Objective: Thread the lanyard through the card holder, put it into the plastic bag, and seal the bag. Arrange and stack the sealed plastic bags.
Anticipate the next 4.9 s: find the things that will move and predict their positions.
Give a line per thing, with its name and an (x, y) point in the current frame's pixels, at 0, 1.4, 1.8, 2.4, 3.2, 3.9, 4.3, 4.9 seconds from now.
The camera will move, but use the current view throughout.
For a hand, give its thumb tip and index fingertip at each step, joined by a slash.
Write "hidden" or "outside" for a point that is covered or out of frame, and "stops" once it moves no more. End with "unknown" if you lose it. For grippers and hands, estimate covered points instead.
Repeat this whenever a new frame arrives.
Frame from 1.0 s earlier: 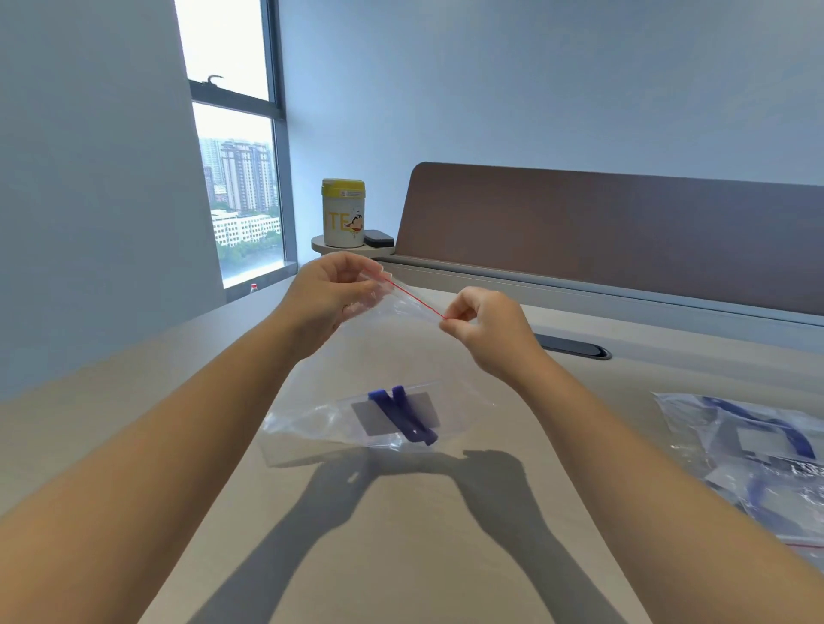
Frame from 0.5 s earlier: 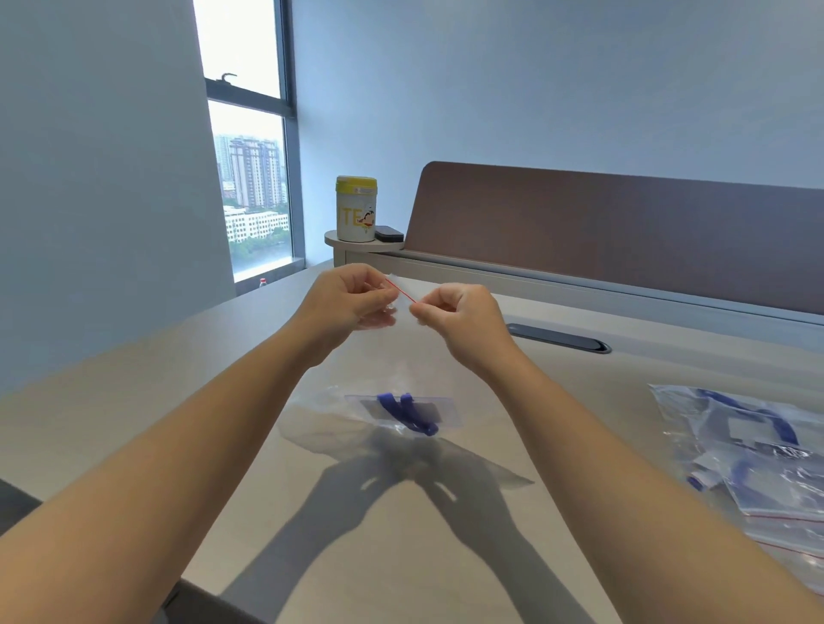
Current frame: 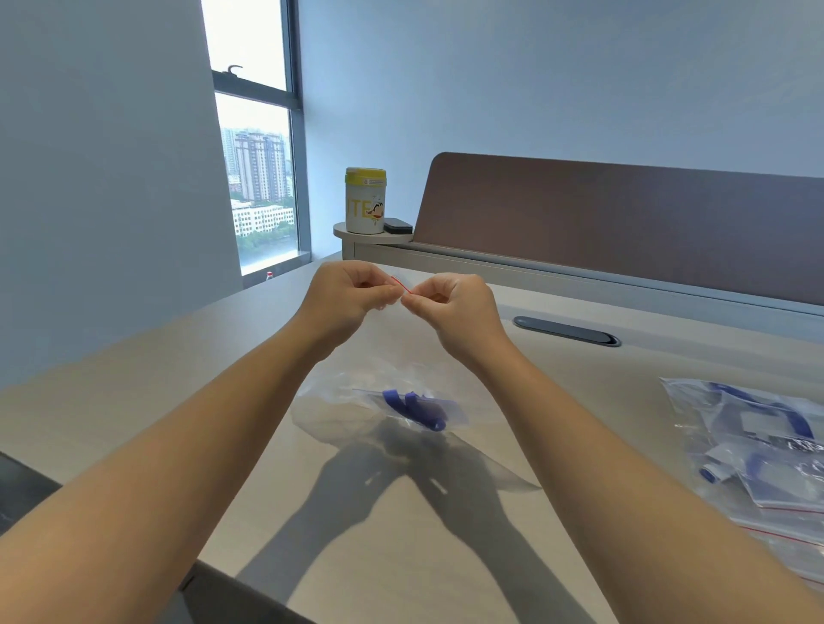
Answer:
clear zip bag with blue lanyard and card holder: (402, 380) (388, 452) (402, 465) (699, 412) outside outside outside outside
stack of clear zip bags with blue lanyards: (757, 457) (757, 457) (757, 457) (757, 457) (757, 457) outside outside outside
left hand: (398, 276)/(402, 279) (318, 407)/(306, 414) (368, 433)/(353, 429) (604, 426)/(589, 380) outside outside outside outside
right hand: (399, 287)/(399, 293) (477, 475)/(478, 470) (440, 440)/(457, 434) (769, 400)/(784, 400) outside outside outside outside

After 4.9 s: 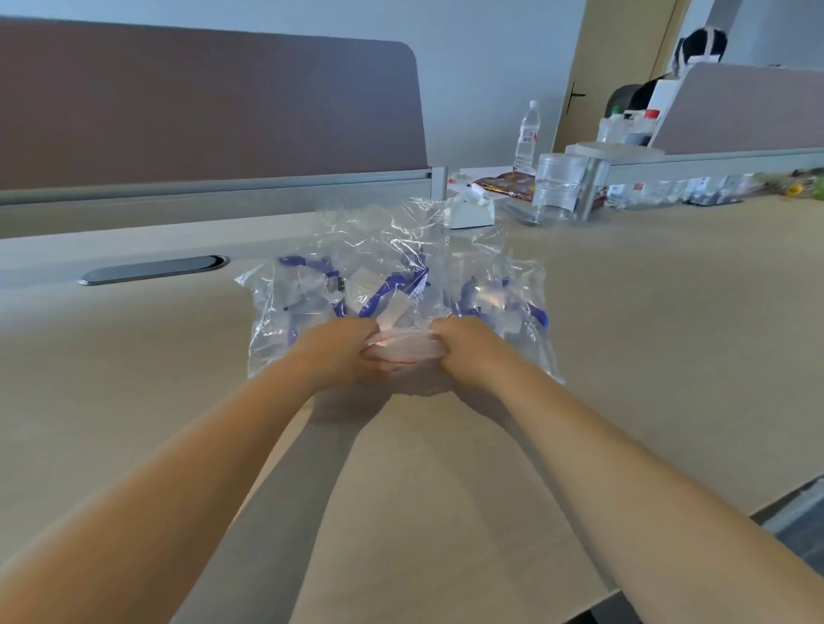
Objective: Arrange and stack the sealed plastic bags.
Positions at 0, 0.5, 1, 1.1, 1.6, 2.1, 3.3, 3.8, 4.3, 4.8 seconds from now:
stack of clear zip bags with blue lanyards: (406, 302) (380, 316) (382, 303) (379, 294) (367, 229) (506, 124) outside outside outside outside
left hand: (387, 361)/(370, 346) (352, 312)/(358, 307) (374, 273)/(372, 276) (374, 255)/(366, 259) (338, 152)/(345, 164) (498, 10)/(507, 20) outside outside outside outside
right hand: (447, 347)/(427, 351) (408, 326)/(402, 254) (427, 282)/(411, 266) (419, 253)/(407, 242) (401, 137)/(392, 138) outside/(572, 2) unknown

